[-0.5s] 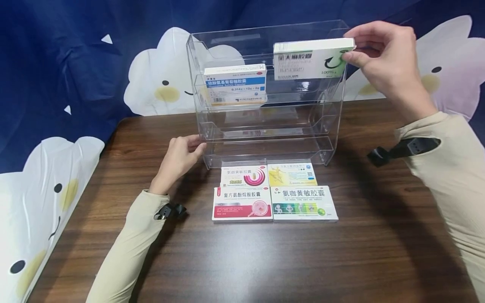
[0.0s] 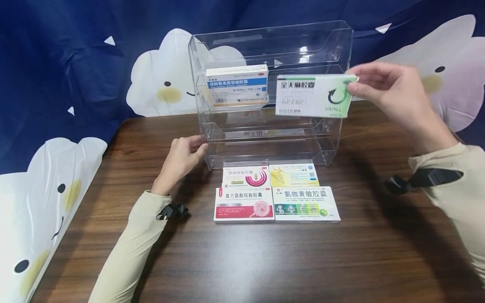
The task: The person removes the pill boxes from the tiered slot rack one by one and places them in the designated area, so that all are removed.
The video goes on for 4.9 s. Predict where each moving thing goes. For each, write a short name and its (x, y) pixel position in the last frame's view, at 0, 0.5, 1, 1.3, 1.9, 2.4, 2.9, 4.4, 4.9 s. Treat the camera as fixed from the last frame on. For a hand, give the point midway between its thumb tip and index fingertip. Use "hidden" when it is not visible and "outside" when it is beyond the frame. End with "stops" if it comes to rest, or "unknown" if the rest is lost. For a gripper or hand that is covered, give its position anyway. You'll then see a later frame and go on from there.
white and green pill box: (314, 96) (311, 156) (313, 210) (316, 234) (316, 242) stops
right hand: (353, 83) (345, 142) (344, 195) (347, 217) (346, 226) (326, 257) (327, 251) (304, 125) (283, 87)

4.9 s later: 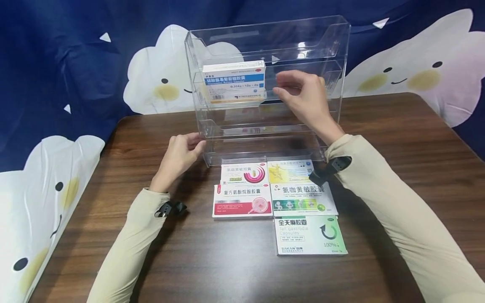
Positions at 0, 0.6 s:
right hand: (281, 83) (266, 76)

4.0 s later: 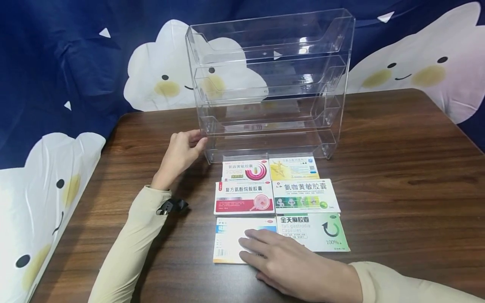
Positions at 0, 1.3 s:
right hand: (253, 262) (257, 251)

